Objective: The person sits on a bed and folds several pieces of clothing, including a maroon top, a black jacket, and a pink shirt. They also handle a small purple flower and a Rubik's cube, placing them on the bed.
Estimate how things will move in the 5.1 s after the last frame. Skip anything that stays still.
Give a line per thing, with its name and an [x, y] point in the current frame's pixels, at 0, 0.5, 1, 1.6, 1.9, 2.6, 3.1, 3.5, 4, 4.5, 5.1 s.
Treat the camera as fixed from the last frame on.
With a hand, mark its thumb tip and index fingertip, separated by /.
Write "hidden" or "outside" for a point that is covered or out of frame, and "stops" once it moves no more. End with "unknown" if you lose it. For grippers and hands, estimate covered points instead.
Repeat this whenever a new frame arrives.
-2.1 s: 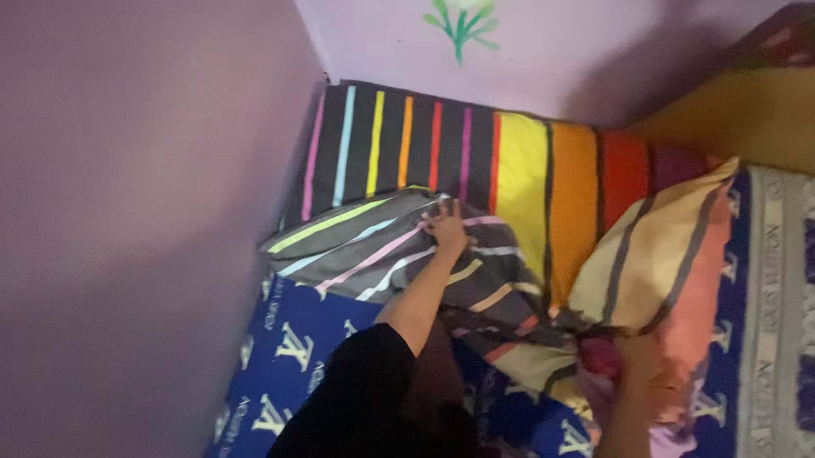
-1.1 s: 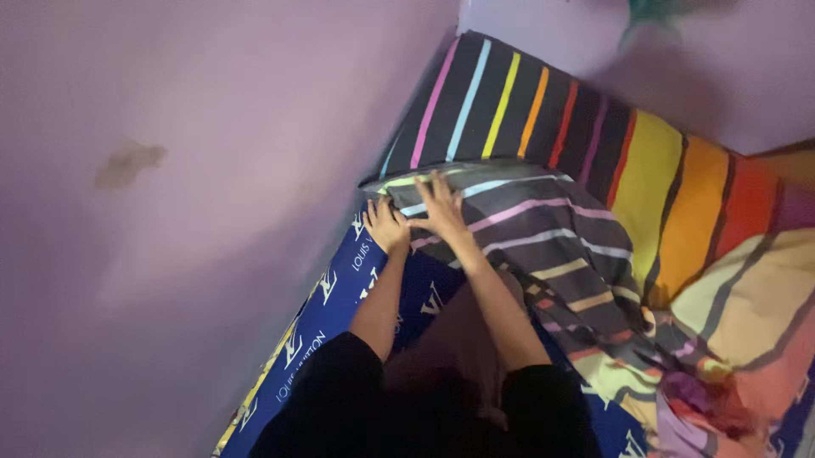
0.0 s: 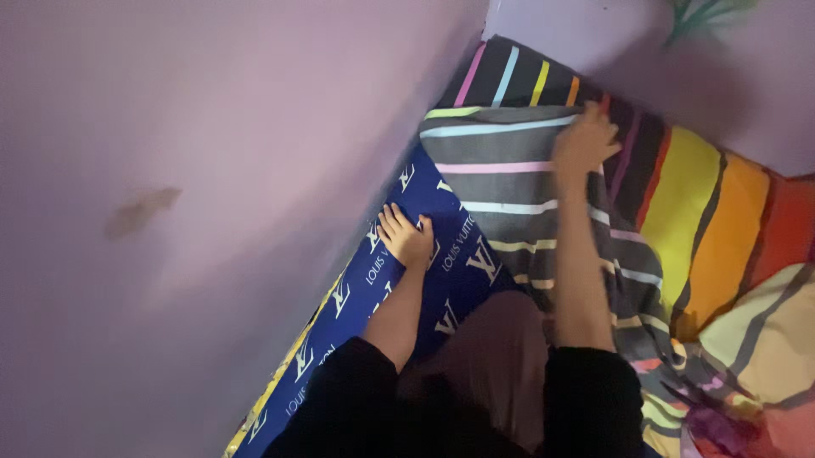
multicolored striped bedsheet: [649, 261] [651, 255] [671, 248] [709, 239] [709, 302] [720, 357] [774, 395] [768, 388] [758, 393] [725, 421] [715, 443]
left hand: [419, 216]/[391, 204] [420, 216]/[391, 204] [420, 217]/[392, 204] [421, 216]/[393, 204] [416, 214]/[389, 202] [498, 227]/[476, 213] [625, 332]/[623, 327] [619, 361]/[624, 358] [613, 382]/[614, 386] [646, 335]/[635, 352] [696, 361]/[688, 373]
right hand: [571, 119]/[583, 102] [443, 156]/[444, 145] [543, 88]/[543, 90] outside [776, 208]/[763, 209] [593, 404]/[598, 392] outside [635, 412]/[680, 396] [628, 446]/[637, 439] outside outside

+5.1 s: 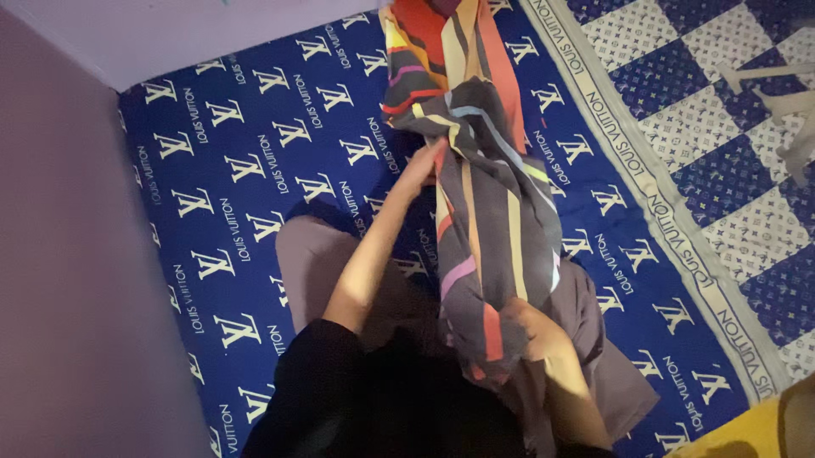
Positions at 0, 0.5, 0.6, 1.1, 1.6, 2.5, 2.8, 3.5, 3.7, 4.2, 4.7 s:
multicolored striped bedsheet: [478, 165] [482, 150] [479, 145] [458, 179] [489, 169] [466, 171] [444, 237] [451, 231] [450, 244] [447, 275] [544, 242]
left hand: [432, 137]/[447, 149] [443, 176]/[443, 173] [446, 187]/[445, 182] [470, 278]/[467, 273] [420, 246]/[421, 211] [404, 174]/[377, 152] [417, 188]/[422, 181] [398, 174]/[396, 173] [412, 185]/[420, 185] [446, 202]/[459, 205] [419, 201]/[427, 203]
right hand: [518, 346]/[499, 321] [559, 164]/[584, 149] [524, 147]/[563, 119] [449, 211]/[459, 168] [576, 133]/[621, 96] [478, 240]/[471, 223] [447, 261]/[428, 253] [462, 213]/[454, 194] [458, 224]/[451, 205] [459, 283]/[452, 263] [576, 247]/[598, 228]

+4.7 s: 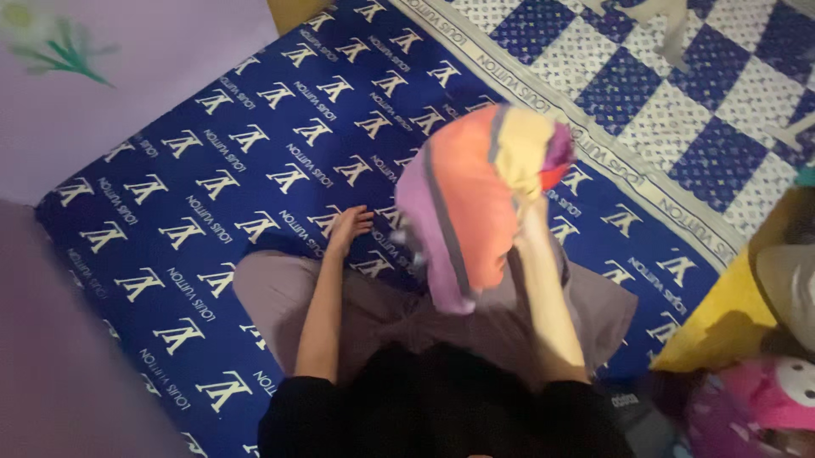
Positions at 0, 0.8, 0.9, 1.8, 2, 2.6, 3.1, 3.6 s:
multicolored striped bedsheet: [478, 197] [707, 213] [696, 207] [652, 187] [646, 183] [658, 177] outside outside
left hand: [360, 206]/[369, 206] [444, 163]/[439, 164] [453, 153]/[448, 151] [442, 100]/[435, 98] [445, 92]/[440, 89] [544, 85]/[536, 85] outside/[797, 37] outside
right hand: [505, 189]/[518, 166] [718, 208]/[748, 205] [704, 207]/[732, 205] [673, 170]/[678, 166] [670, 163]/[671, 168] [686, 150]/[676, 155] outside outside

